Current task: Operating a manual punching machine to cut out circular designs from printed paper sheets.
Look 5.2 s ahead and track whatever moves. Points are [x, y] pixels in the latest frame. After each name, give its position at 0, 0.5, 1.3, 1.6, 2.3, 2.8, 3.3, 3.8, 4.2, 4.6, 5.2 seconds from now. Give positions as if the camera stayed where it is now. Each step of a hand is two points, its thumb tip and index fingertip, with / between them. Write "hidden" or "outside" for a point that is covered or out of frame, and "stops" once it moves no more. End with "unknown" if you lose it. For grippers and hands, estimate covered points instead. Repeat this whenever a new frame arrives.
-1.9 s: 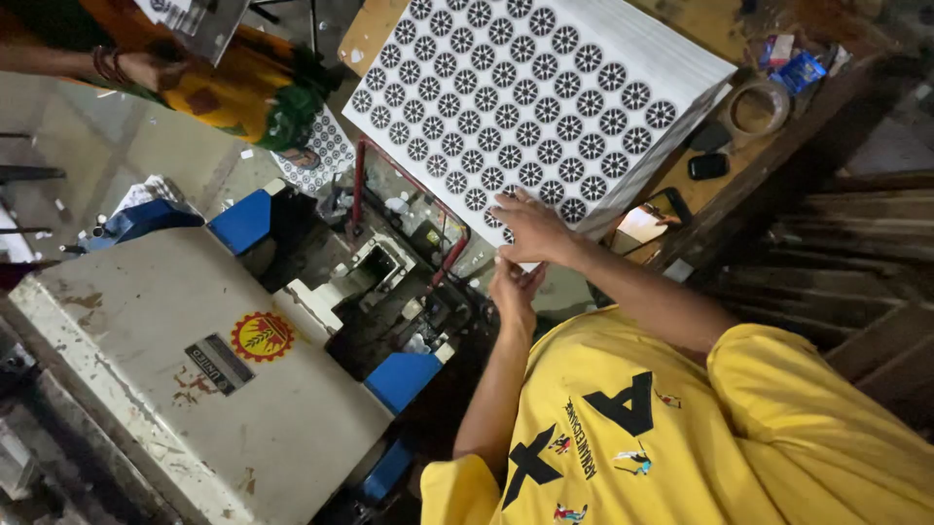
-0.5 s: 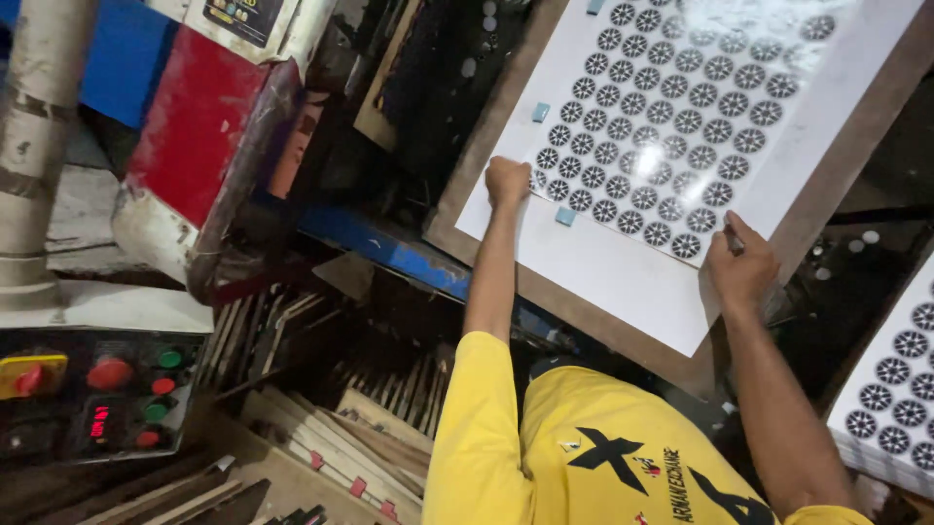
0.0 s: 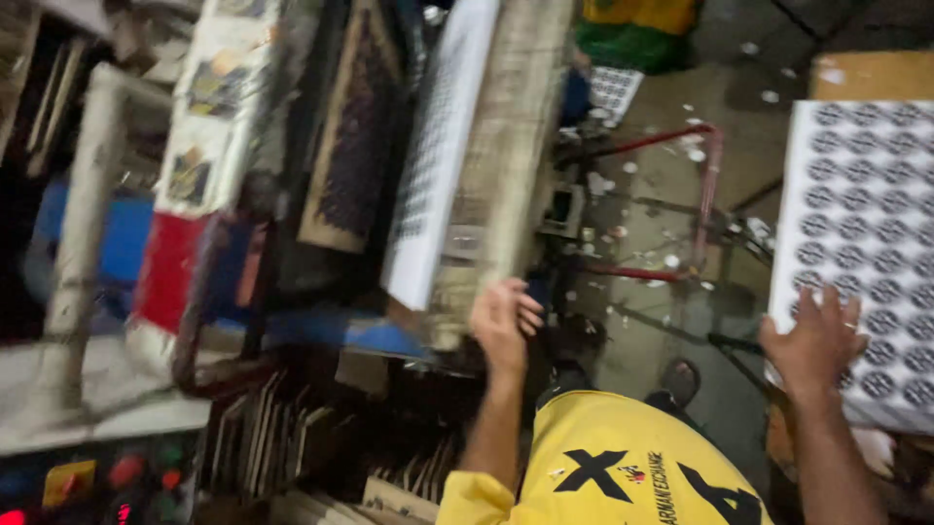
printed sheet with black wheel circles: [868, 248] [868, 248] [868, 248] [868, 248] [868, 248] [897, 275] [918, 315] [925, 329] [928, 334] [914, 323] [917, 331]
left hand: [500, 288]/[520, 285] [756, 363]/[757, 357] [211, 271]/[152, 269] [176, 287]/[88, 293] [190, 308]/[94, 322] [340, 306]/[289, 298] [700, 379]/[704, 363] [764, 402]/[782, 351] [750, 393]/[784, 346] [724, 381]/[740, 355] [737, 374]/[750, 358]
right hand: [761, 318]/[797, 291] [772, 332]/[786, 303] [765, 335]/[771, 301] [764, 342]/[785, 300] [753, 348]/[788, 289] [775, 338]/[784, 290] [799, 336]/[793, 313] [782, 334]/[805, 292] [794, 335]/[801, 273] [804, 337]/[790, 280] [798, 338]/[790, 281]

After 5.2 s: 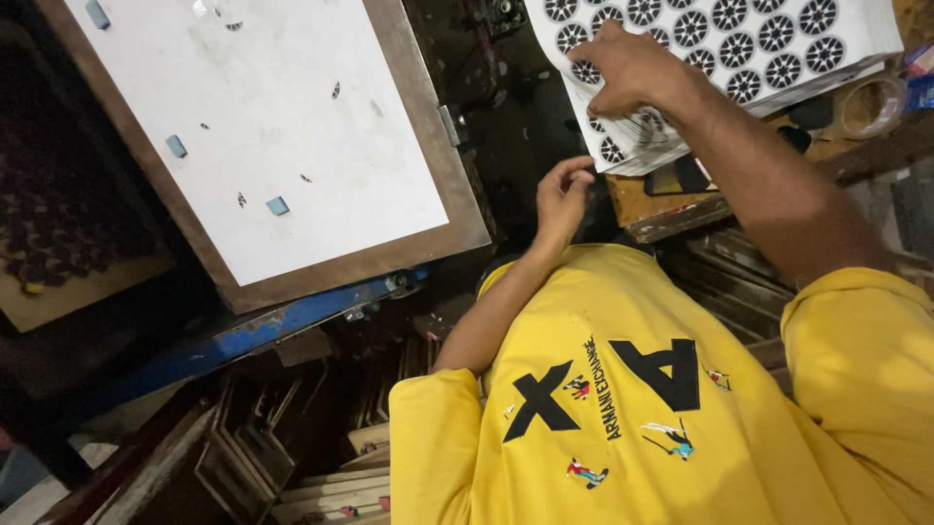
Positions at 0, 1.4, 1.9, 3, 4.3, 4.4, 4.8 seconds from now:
left hand: [576, 179]/[580, 156] [595, 167]/[595, 162] [588, 166]/[586, 158] [587, 161]/[581, 156] [594, 160]/[601, 156] stops
right hand: [607, 114]/[579, 53] [589, 121]/[581, 50] [587, 125]/[580, 50] [583, 130]/[581, 50] stops

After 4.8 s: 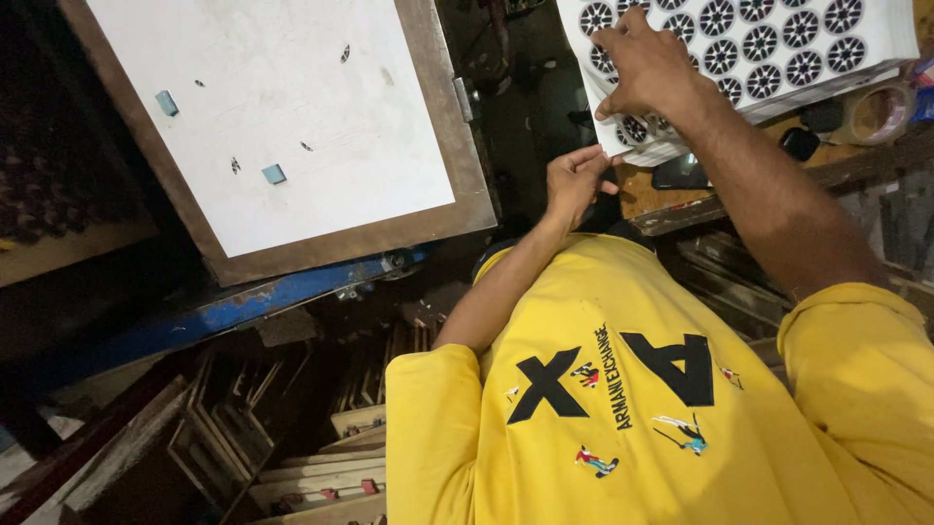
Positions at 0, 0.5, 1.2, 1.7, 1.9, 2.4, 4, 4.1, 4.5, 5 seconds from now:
printed sheet with black wheel circles: [737, 36] [739, 30] outside outside [678, 35] outside outside outside outside outside
left hand: [605, 152]/[610, 146] [613, 146]/[602, 152] [610, 97]/[613, 99] outside outside outside [616, 157]/[595, 118] [615, 160]/[601, 130] [623, 157]/[618, 144] [616, 147]/[605, 152]
right hand: [601, 121]/[602, 34] [601, 121]/[599, 34] [625, 79]/[619, 16] outside outside [846, 16]/[830, 22] unknown

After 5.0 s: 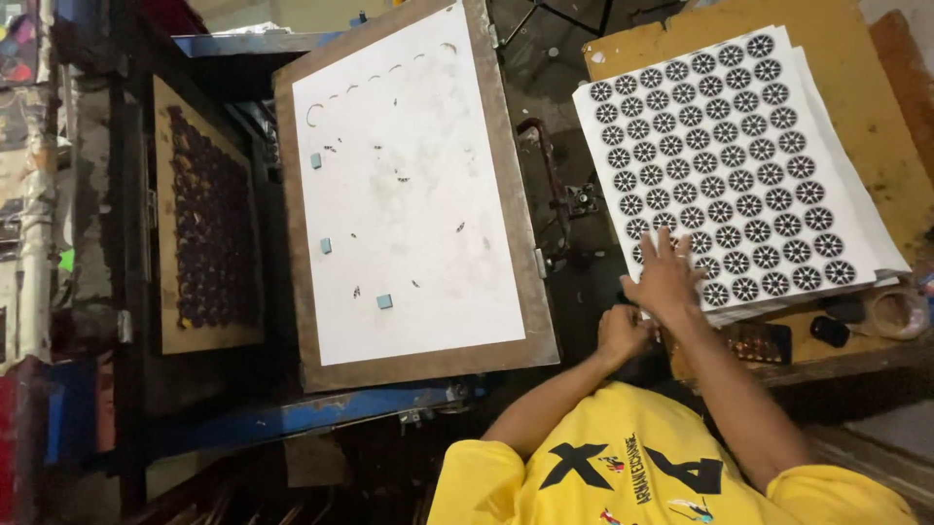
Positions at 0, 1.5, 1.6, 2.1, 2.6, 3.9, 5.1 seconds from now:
printed sheet with black wheel circles: [715, 175] [711, 189] [714, 179] [494, 146] [412, 163] [397, 185] [397, 185]
left hand: [655, 320]/[646, 323] [662, 280]/[669, 286] [671, 259]/[676, 264] [431, 261]/[441, 274] [345, 270]/[349, 275] outside outside
right hand: [625, 281]/[648, 233] [747, 260]/[755, 238] [812, 250]/[845, 224] [595, 208]/[592, 183] [469, 219]/[465, 196] [637, 259]/[651, 222] [663, 279]/[676, 252]

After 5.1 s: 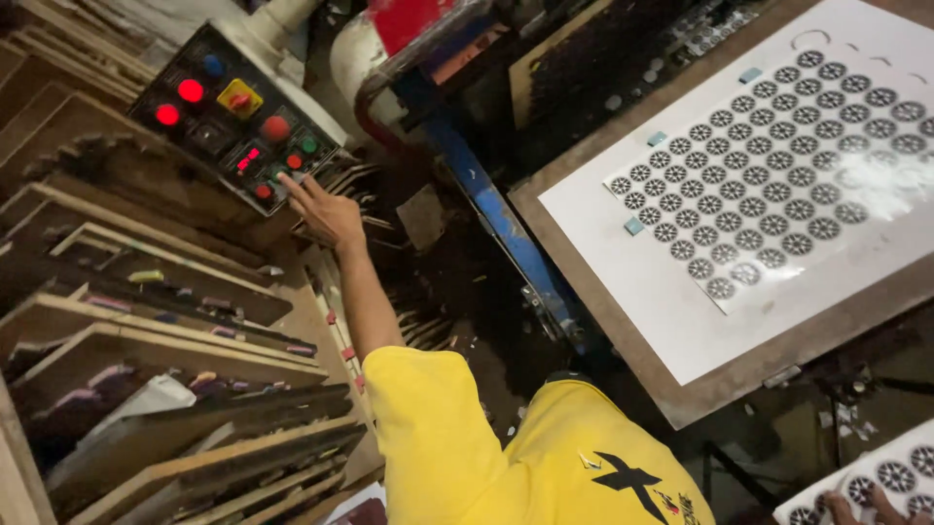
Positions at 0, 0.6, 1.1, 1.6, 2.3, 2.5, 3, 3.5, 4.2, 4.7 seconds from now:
printed sheet with black wheel circles: [883, 489] [883, 489] outside outside outside outside [808, 159] [769, 83] hidden hidden
left hand: [329, 196]/[305, 172] [370, 181]/[353, 160] [813, 457]/[813, 467] [859, 452]/[870, 443] [904, 369]/[906, 366] [779, 275]/[770, 285] [659, 167]/[649, 174] [641, 169]/[647, 169] [801, 424]/[778, 436] [912, 416]/[918, 415]
right hand: [807, 498]/[850, 505] [824, 490]/[856, 490] [850, 486]/[857, 497] outside outside [919, 471]/[930, 441] [801, 286]/[820, 275] [869, 446]/[926, 451] [831, 452]/[833, 455] outside

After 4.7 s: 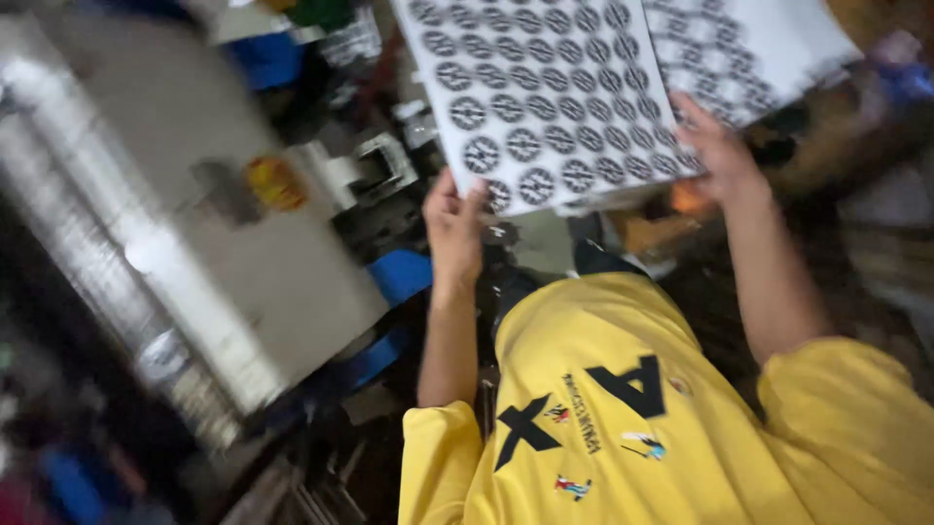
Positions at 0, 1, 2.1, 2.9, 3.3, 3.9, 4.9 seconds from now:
printed sheet with black wheel circles: [547, 80] [315, 167] hidden [232, 234] hidden hidden hidden
printed sheet with black wheel circles: [715, 51] [715, 51] [601, 56] [325, 155] [283, 181] hidden hidden
printed sheet with black wheel circles: hidden hidden hidden [625, 51] [625, 51] [625, 51] [594, 59]
left hand: [480, 185]/[484, 171] [308, 286]/[306, 294] [537, 185]/[554, 189] [330, 253]/[343, 253] [300, 259]/[304, 263] [361, 277]/[369, 271] [535, 162]/[540, 151]
right hand: [678, 129]/[673, 97] [404, 188]/[393, 180] [569, 171]/[575, 157] [479, 126]/[465, 104] [390, 188]/[376, 160] [544, 181]/[556, 126] [720, 99]/[755, 54]

